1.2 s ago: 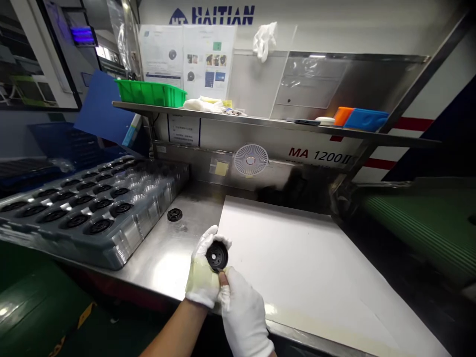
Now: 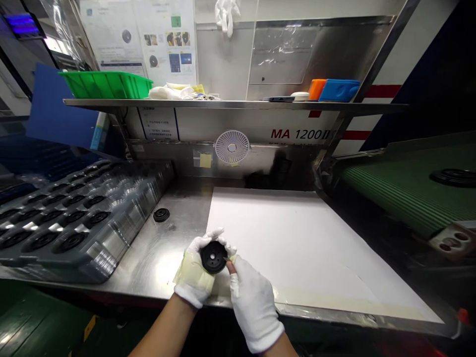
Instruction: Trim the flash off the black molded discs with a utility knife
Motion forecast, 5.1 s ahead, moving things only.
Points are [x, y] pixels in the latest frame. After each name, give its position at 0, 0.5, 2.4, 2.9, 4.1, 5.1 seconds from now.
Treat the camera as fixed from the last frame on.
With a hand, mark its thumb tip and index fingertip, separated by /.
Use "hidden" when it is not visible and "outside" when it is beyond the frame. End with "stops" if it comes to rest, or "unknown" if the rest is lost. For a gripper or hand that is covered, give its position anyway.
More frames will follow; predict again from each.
utility knife: [232, 262] [229, 269] [281, 303] [289, 309] [287, 302] [291, 306]
black molded disc: [213, 257] [217, 257] [225, 281] [228, 286] stops
left hand: [213, 237]/[219, 231] [218, 238]/[225, 230] [225, 251]/[228, 248] [226, 255]/[230, 250] [228, 256]/[230, 255] [228, 257]/[230, 255]
right hand: [232, 263]/[230, 273] [232, 270]/[227, 276] [251, 288]/[243, 282] [246, 281]/[248, 281] [246, 281]/[246, 286] [248, 283]/[248, 286]

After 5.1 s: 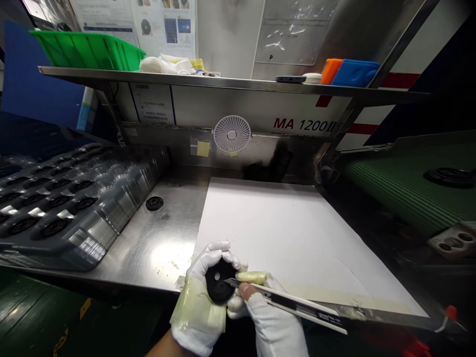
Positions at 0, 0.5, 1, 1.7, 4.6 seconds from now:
utility knife: [286, 302] [285, 293] [288, 298] [292, 306] [218, 252]
black molded disc: [220, 281] [223, 275] [227, 281] [227, 280] [159, 188]
black molded disc: [450, 178] [450, 178] [450, 178] [450, 178] [172, 329]
left hand: [222, 250]/[224, 247] [221, 245]/[230, 239] [237, 276]/[233, 268] [233, 272]/[230, 268] [194, 261]/[199, 245]
right hand: [241, 278]/[241, 279] [247, 271]/[247, 273] [262, 280]/[261, 276] [256, 283]/[260, 282] [208, 265]/[203, 262]

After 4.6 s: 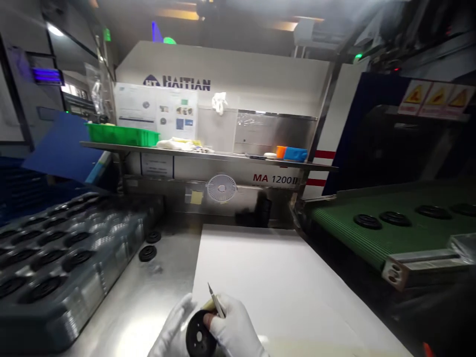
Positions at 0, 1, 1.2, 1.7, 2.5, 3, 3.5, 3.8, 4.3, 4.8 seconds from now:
utility knife: [216, 302] [221, 312] [222, 311] [219, 322] [224, 322] [223, 326] [217, 331] [218, 331] stops
black molded disc: [201, 335] [202, 310] [208, 307] [212, 305] [217, 312] [221, 310] [218, 311] [215, 310] [216, 318] [215, 316]
left hand: [193, 316]/[196, 298] [210, 287]/[211, 287] [209, 285]/[210, 283] [208, 284]/[211, 277] [210, 293]/[214, 280] [210, 290]/[213, 275] [206, 283]/[208, 281] [204, 285]/[206, 280] [207, 290]/[212, 287] [208, 293]/[214, 284]
right hand: [207, 318]/[202, 315] [226, 314]/[221, 319] [227, 318]/[222, 325] [225, 324]/[221, 338] [228, 328]/[223, 335] [228, 332]/[222, 340] [224, 339]/[220, 351] [223, 338]/[219, 351] [227, 342]/[222, 352] [227, 343]/[222, 355]

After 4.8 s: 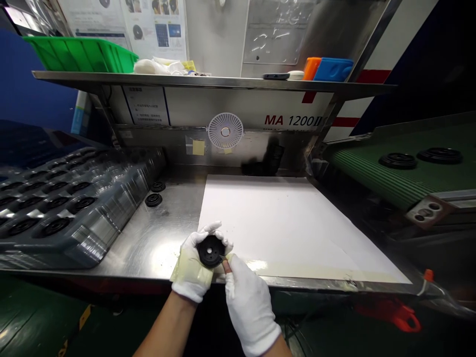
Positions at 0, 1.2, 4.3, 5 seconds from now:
utility knife: [224, 258] [221, 264] [227, 228] [227, 255]
black molded disc: [210, 251] [214, 251] [159, 189] [159, 189]
black molded disc: [398, 161] [398, 161] [215, 247] [211, 256]
right hand: [229, 266]/[224, 274] [228, 271]/[223, 278] [221, 241]/[216, 239] [234, 259]/[228, 262]

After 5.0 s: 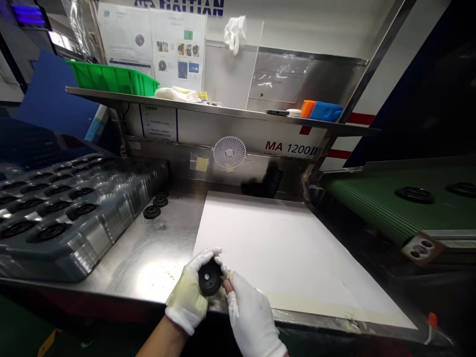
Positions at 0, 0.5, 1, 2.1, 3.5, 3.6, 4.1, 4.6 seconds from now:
utility knife: [225, 278] [216, 286] [215, 285] [221, 283] [220, 284] [222, 282] [224, 285] [220, 292]
left hand: [213, 253]/[216, 249] [209, 250]/[210, 240] [211, 247]/[209, 238] [213, 244]/[213, 241] [210, 254]/[217, 243] [211, 252]/[215, 243] [209, 256]/[215, 246] [211, 258]/[217, 248]
right hand: [231, 284]/[224, 286] [222, 289]/[216, 295] [221, 292]/[215, 299] [226, 290]/[221, 297] [225, 291]/[218, 296] [226, 291]/[220, 299] [230, 293]/[223, 298] [226, 298]/[219, 303]

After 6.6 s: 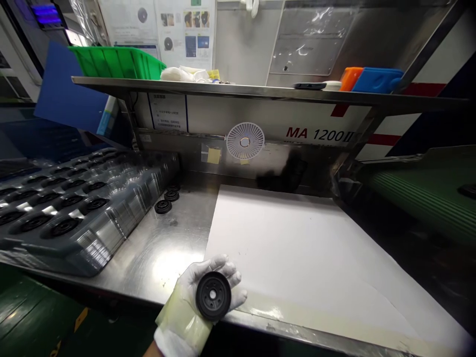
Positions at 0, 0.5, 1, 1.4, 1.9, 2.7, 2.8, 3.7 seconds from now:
utility knife: hidden outside [448, 169] [249, 250] [247, 286] [227, 295] [232, 295] [231, 296]
black molded disc: [213, 295] [185, 241] [171, 214] [164, 200] stops
black molded disc: [469, 190] outside outside [237, 282] [221, 281] [223, 282] stops

